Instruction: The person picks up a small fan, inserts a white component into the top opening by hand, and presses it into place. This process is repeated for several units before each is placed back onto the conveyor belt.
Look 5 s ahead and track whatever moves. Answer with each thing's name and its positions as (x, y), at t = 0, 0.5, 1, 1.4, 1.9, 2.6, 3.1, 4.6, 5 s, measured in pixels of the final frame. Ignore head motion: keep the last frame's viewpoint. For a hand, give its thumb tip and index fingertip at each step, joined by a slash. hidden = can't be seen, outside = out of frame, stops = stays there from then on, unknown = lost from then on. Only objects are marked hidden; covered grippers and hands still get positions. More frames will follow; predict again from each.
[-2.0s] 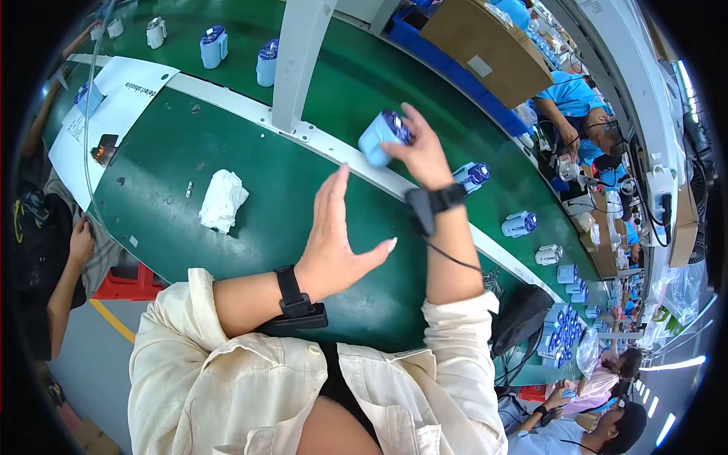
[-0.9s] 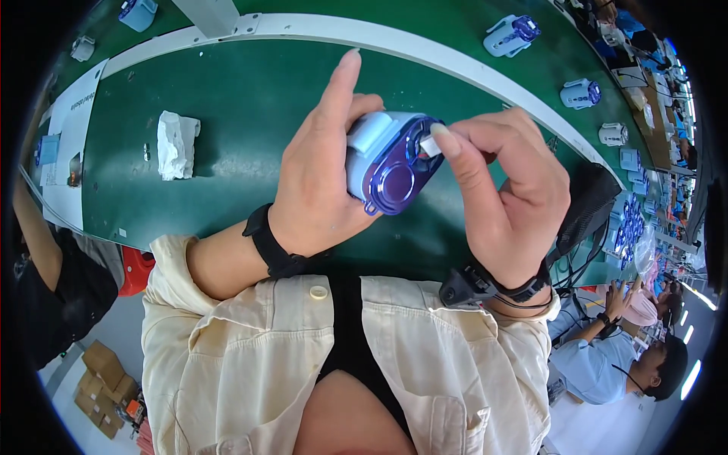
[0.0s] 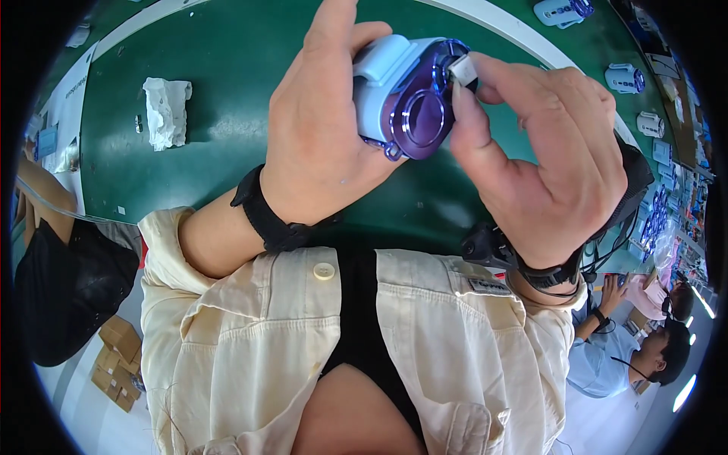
light blue mini fan with purple top: (409, 97) (409, 95) (412, 115) (413, 113) (412, 126) (416, 116) outside outside outside
light blue mini fan with purple top: outside outside outside outside outside outside outside (408, 123) (397, 111)
left hand: (407, 113)/outside (410, 121)/outside (433, 138)/outside (430, 128)/outside (430, 134)/outside (434, 131)/outside (434, 98)/outside (426, 174)/(433, 63) (402, 104)/(398, 26)
right hand: (482, 89)/(487, 65) (468, 96)/(466, 70) (479, 65)/(430, 18) (464, 79)/(401, 33) (454, 104)/(402, 10) (461, 81)/(398, 25) outside (481, 138)/(488, 104) (444, 84)/(447, 82)

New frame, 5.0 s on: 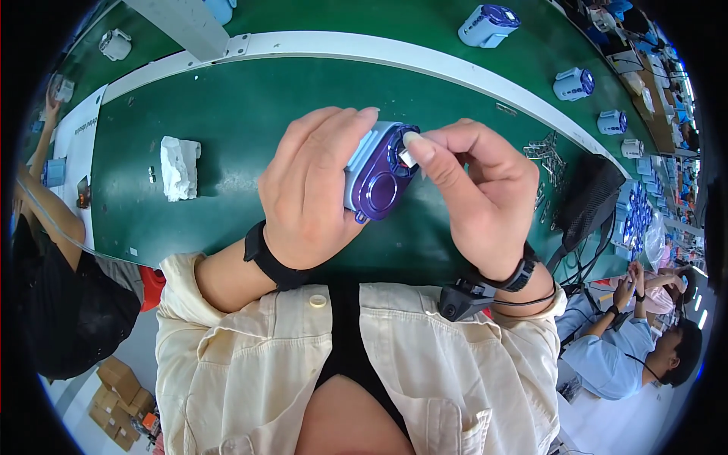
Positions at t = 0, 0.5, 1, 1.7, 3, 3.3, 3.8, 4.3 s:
light blue mini fan with purple top: (381, 171) (375, 168) (371, 180) (367, 177) (351, 169) (349, 169) (351, 160) (359, 169)
left hand: (383, 167)/(372, 109) (379, 170)/(367, 110) (388, 185)/(368, 118) unknown
right hand: (412, 151)/(415, 147) (403, 142)/(401, 114) (411, 164)/(370, 125) (412, 164)/(371, 127) (404, 161)/(418, 139) (402, 160)/(418, 137) (407, 158)/(421, 129) (439, 181)/(434, 130)

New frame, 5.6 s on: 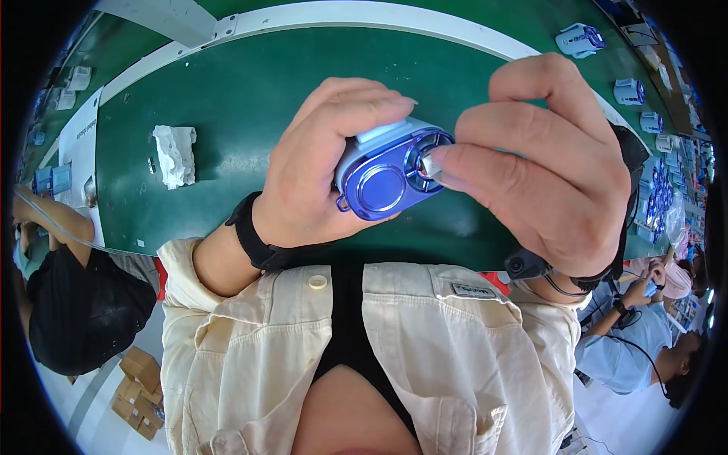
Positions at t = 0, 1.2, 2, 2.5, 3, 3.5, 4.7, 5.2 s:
light blue mini fan with purple top: (392, 168) (363, 135) (384, 72) (591, 30) stops
light blue mini fan with purple top: outside outside outside outside (341, 121) (359, 132) (355, 122) (353, 108)
left hand: (410, 182)/(408, 104) (403, 161)/(361, 76) (411, 149)/(332, 41) (412, 144)/(318, 34) (411, 165)/(319, 22) (416, 159)/(328, 25) (393, 130)/(305, 25) (385, 125)/(307, 23)
right hand: (474, 193)/(469, 144) (385, 152)/(359, 59) (431, 40)/(395, 13) outside (418, 147)/(332, 18) (413, 144)/(425, 109) (415, 106)/(407, 69) (400, 126)/(391, 74)

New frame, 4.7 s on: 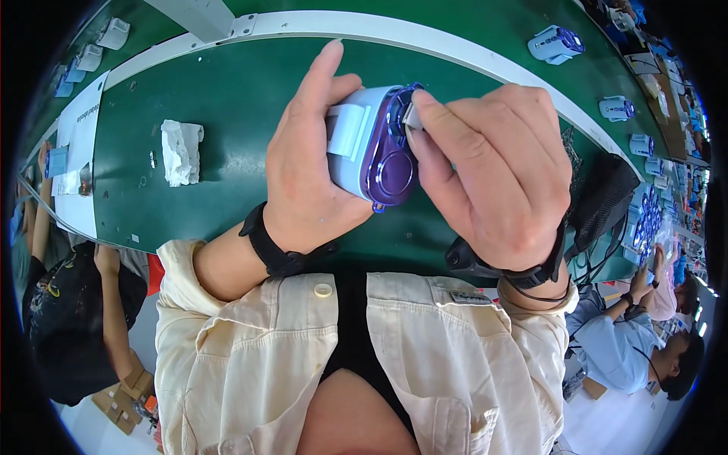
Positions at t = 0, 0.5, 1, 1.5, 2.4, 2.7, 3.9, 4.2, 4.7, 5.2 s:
light blue mini fan with purple top: (375, 146) (373, 131) (380, 168) (376, 162) (482, 10) (488, 10) (527, 14) stops
white mini fan with silver top: outside outside outside outside outside outside (379, 148) (382, 159) (382, 156) (373, 144)
left hand: (401, 151)/(334, 42) (394, 145)/(335, 40) (411, 184)/(344, 54) (408, 176)/(327, 55) (421, 170)/(323, 51) (426, 153)/(325, 40) (412, 167)/(361, 54) (417, 181)/(368, 56) (413, 182)/(368, 58) (401, 157)/(351, 52)
right hand: (429, 133)/(429, 100) (412, 151)/(411, 101) (404, 126)/(365, 69) (414, 116)/(352, 78) outside outside (410, 164)/(427, 134) (432, 133)/(434, 119) (425, 134)/(428, 120) (418, 138)/(417, 107)

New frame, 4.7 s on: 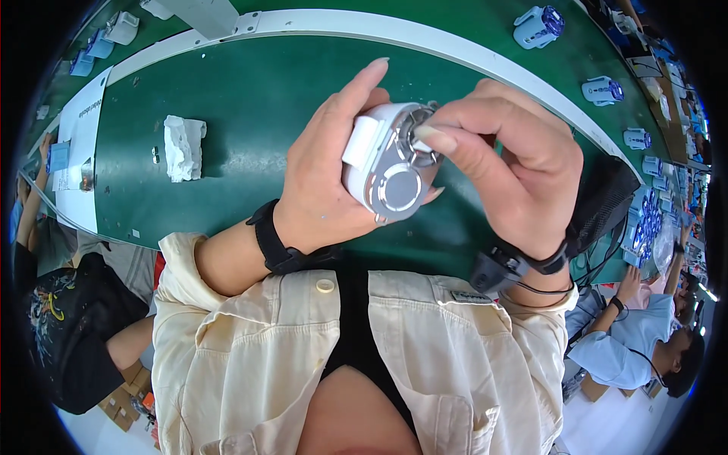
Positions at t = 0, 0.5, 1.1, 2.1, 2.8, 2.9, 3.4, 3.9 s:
white mini fan with silver top: (390, 159) (380, 147) (378, 144) (384, 166) (379, 164) (383, 166) (384, 158) (384, 154)
left hand: (419, 185)/(379, 61) (408, 161)/(362, 54) (405, 154)/(362, 54) (427, 192)/(379, 60) (412, 176)/(359, 55) (411, 175)/(361, 55) (405, 166)/(358, 55) (409, 167)/(358, 54)
right hand: (434, 140)/(437, 125) (427, 143)/(427, 112) (426, 141)/(427, 110) (441, 152)/(431, 90) (439, 171)/(450, 137) (442, 166)/(452, 135) (438, 158)/(447, 131) (440, 144)/(446, 123)

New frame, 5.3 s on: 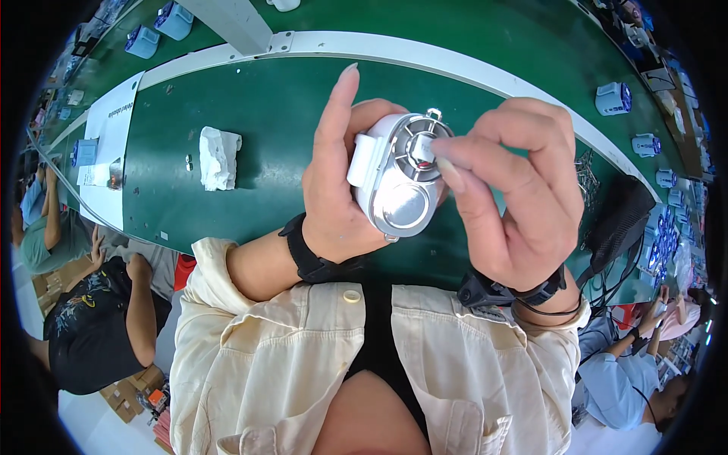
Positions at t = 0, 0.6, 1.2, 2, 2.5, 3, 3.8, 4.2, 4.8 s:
white mini fan with silver top: (399, 174) (395, 161) (418, 206) (427, 229) (428, 226) (430, 224) (414, 213) (406, 211) (409, 181)
left hand: (443, 201)/(349, 67) (437, 176)/(342, 65) (451, 237)/(400, 79) (441, 260)/(456, 115) (445, 259)/(455, 117) (449, 249)/(450, 111) (445, 221)/(394, 99) (441, 211)/(364, 92) (439, 194)/(362, 79)
right hand: (454, 167)/(457, 138) (425, 178)/(439, 134) (498, 198)/(481, 163) (561, 254)/(564, 225) (503, 259)/(498, 216) (510, 230)/(511, 190) (430, 207)/(402, 145) (426, 217)/(394, 128) (465, 154)/(394, 109)

